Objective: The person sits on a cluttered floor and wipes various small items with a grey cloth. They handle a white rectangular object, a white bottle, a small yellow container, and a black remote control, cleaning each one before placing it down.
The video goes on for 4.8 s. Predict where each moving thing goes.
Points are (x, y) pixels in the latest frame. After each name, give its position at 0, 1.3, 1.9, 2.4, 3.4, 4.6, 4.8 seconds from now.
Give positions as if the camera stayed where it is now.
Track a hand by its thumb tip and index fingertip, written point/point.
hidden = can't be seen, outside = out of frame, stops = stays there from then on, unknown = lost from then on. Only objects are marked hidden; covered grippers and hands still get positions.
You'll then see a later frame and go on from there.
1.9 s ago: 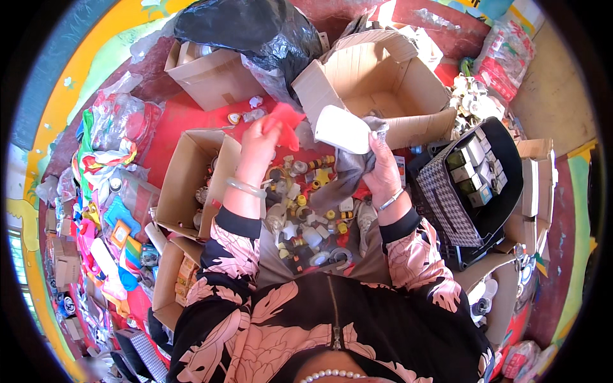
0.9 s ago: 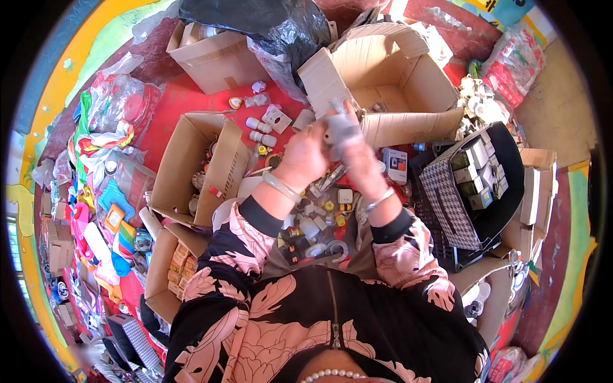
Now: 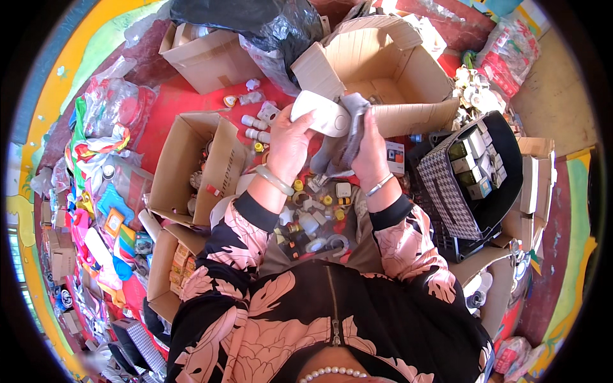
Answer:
white rounded rectangular device: (321, 114) (335, 137) (338, 128) (324, 125) (331, 121) (345, 140) (344, 133)
grey cloth: (344, 140) (346, 162) (362, 132) (340, 153) (353, 146) (358, 151) (354, 159)
left hand: (317, 114)/(315, 101) (340, 140)/(337, 129) (342, 133)/(326, 107) (336, 142)/(327, 105) (329, 135)/(319, 97) (346, 165)/(335, 126) (338, 155)/(330, 118)
right hand: (367, 111)/(347, 104) (355, 117)/(346, 117) (375, 115)/(365, 116) (341, 129)/(339, 109) (376, 111)/(352, 110) (361, 118)/(352, 118) (385, 114)/(371, 107)

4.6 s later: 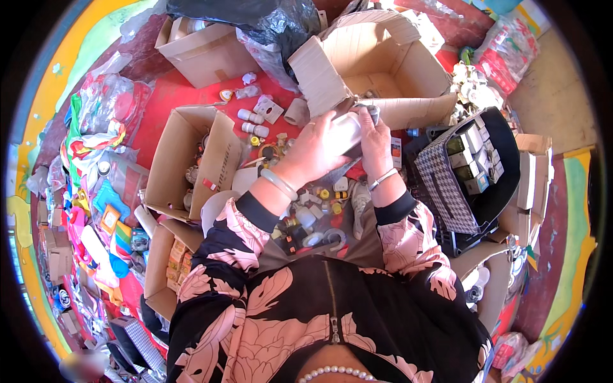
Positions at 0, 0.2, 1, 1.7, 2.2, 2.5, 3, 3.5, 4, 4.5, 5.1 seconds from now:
white rounded rectangular device: (344, 133) (342, 126) (331, 135) (352, 141) (348, 136) (349, 127) (321, 119) (296, 113) (286, 95) (316, 115) (348, 139)
grey cloth: (356, 144) (352, 152) (345, 120) (354, 156) (366, 148) (345, 163) (338, 121) (302, 151) (332, 157) (327, 144) (367, 128)
left hand: (345, 158)/(334, 119) (336, 148)/(329, 111) (340, 140)/(337, 120) (344, 156)/(340, 124) (348, 158)/(338, 120) (346, 143)/(344, 120) (324, 122)/(344, 121) (277, 118)/(301, 120) (264, 98)/(299, 96) (336, 137)/(340, 128) (342, 159)/(340, 129)
right hand: (360, 111)/(351, 111) (384, 107)/(370, 100) (334, 125)/(341, 101) (366, 110)/(349, 115) (374, 109)/(356, 106) (384, 108)/(365, 102) (337, 120)/(337, 102) (300, 162)/(292, 133) (358, 119)/(341, 120) (333, 127)/(328, 102) (369, 112)/(354, 111)

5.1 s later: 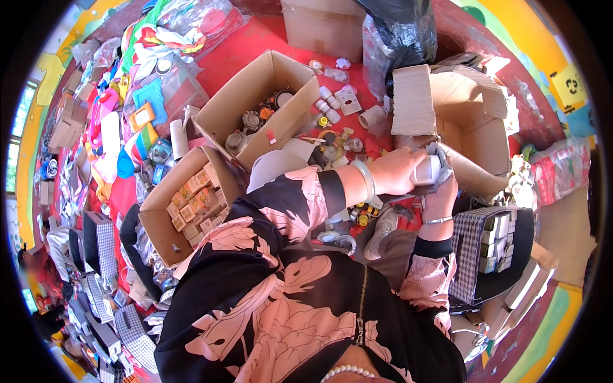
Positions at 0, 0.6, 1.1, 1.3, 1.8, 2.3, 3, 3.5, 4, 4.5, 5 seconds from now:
white rounded rectangular device: (425, 170) (419, 164) (427, 163) (432, 164) (418, 154) (423, 229) (443, 250) (427, 232) (427, 236) (420, 228) (417, 234)
grey cloth: (440, 169) (426, 170) (416, 181) (418, 182) (418, 191) (431, 263) (408, 274) (393, 243) (394, 241) (387, 244) (387, 248)
left hand: (412, 184)/(423, 159) (406, 164)/(424, 144) (423, 166)/(428, 142) (423, 169)/(433, 142) (411, 144)/(417, 132) (410, 213)/(423, 191) (409, 269)/(431, 233) (405, 230)/(417, 222) (404, 234)/(429, 199) (400, 238)/(423, 199) (395, 244)/(423, 205)
right hand: (448, 158)/(437, 149) (447, 156)/(435, 145) (454, 162)/(444, 153) (453, 161)/(444, 151) (446, 172)/(433, 166) (421, 270)/(437, 237) (432, 274)/(447, 251) (420, 252)/(443, 247) (428, 257)/(438, 252) (423, 263)/(445, 226) (428, 255)/(437, 234)

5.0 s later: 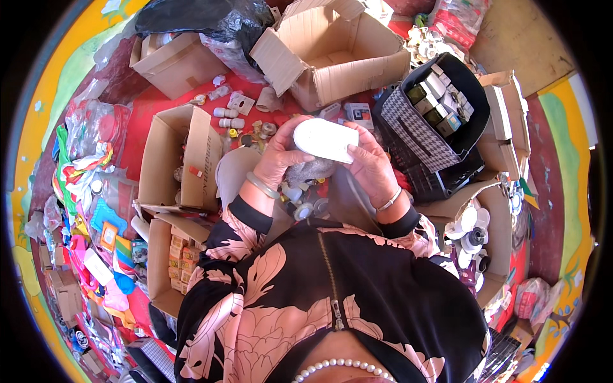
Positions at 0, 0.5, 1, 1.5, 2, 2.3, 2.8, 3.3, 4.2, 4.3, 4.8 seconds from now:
white rounded rectangular device: (326, 141) (327, 145) (308, 146) (316, 158) (307, 148) (305, 151) (301, 141) (249, 149) (239, 100) (230, 107) (192, 106)
grey cloth: (310, 170) (310, 175) (313, 181) (312, 190) (311, 182) hidden hidden hidden (272, 162) (266, 147) (325, 117)
left hand: (312, 162)/(310, 118) (310, 163)/(311, 122) (294, 123)/(318, 121) (312, 133)/(330, 135) (289, 128)/(311, 117) (298, 148)/(306, 117) (295, 151)/(295, 122) (239, 163)/(233, 151) (206, 131)/(223, 118) (197, 136)/(211, 123) (184, 112)/(189, 110)
right hand: (352, 147)/(346, 127) (350, 153)/(349, 135) (330, 164)/(332, 147) (328, 172)/(326, 135) (321, 158)/(322, 127) (316, 161)/(308, 143) (307, 161)/(296, 150) (255, 181)/(246, 148) (285, 165)/(270, 153) (293, 154)/(274, 139) (340, 89)/(320, 97)

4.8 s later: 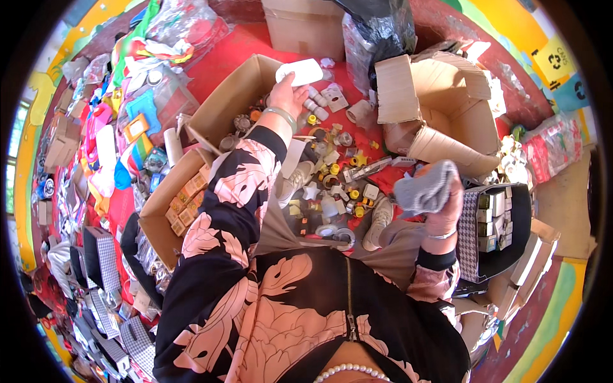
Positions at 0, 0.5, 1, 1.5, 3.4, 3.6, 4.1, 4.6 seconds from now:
white rounded rectangular device: (299, 73) (332, 144) (333, 103) (339, 109) stops
grey cloth: (423, 190) (383, 203) (400, 190) (398, 189) (407, 149) (403, 152) (411, 155) (415, 151)
small yellow and clear container: (313, 120) (313, 120) (313, 120) (313, 120) (395, 80) (402, 84) (417, 102) (420, 106)
left hand: (291, 75)/(296, 76) (328, 141)/(327, 144) (330, 105)/(326, 108) (294, 128)/(293, 127) (382, 68)/(391, 71) (396, 85)/(399, 73) (412, 109)/(418, 90) (418, 114)/(424, 96)
right hand: (452, 180)/(431, 169) (389, 202)/(384, 197) (411, 190)/(400, 187) (411, 188)/(400, 186) (420, 134)/(419, 124) (417, 129)/(414, 119) (427, 127)/(422, 123) (427, 129)/(426, 126)

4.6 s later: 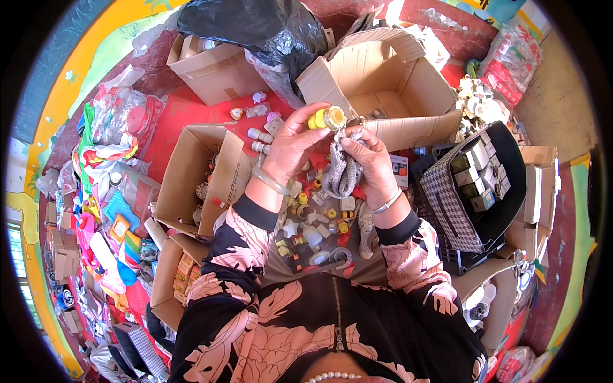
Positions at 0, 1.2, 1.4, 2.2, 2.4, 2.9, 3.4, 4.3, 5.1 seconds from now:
grey cloth: (342, 169) (381, 142) (397, 142) (385, 178) (386, 176) (387, 182) (386, 182) (397, 189) (380, 165)
small yellow and clear container: (328, 119) (288, 105) (256, 114) (287, 162) (282, 139) (300, 113) stops
small round white jar with metallic rim: (301, 165) (301, 165) (301, 165) (301, 165) (301, 165) (301, 165) (301, 165) hidden (324, 124)
left hand: (326, 130)/(328, 105) (269, 103)/(280, 99) (244, 109)/(255, 109) (281, 154)/(282, 156) (273, 131)/(276, 134) (303, 171)/(297, 160) (281, 159)/(279, 160) (309, 170)/(304, 158) (298, 114)/(332, 118)
right hand: (345, 139)/(343, 136) (404, 120)/(396, 121) (419, 122)/(413, 123) (403, 152)/(395, 148) (402, 151)/(395, 147) (404, 156)/(396, 150) (404, 156)/(395, 151) (410, 163)/(402, 162) (402, 147)/(391, 145)

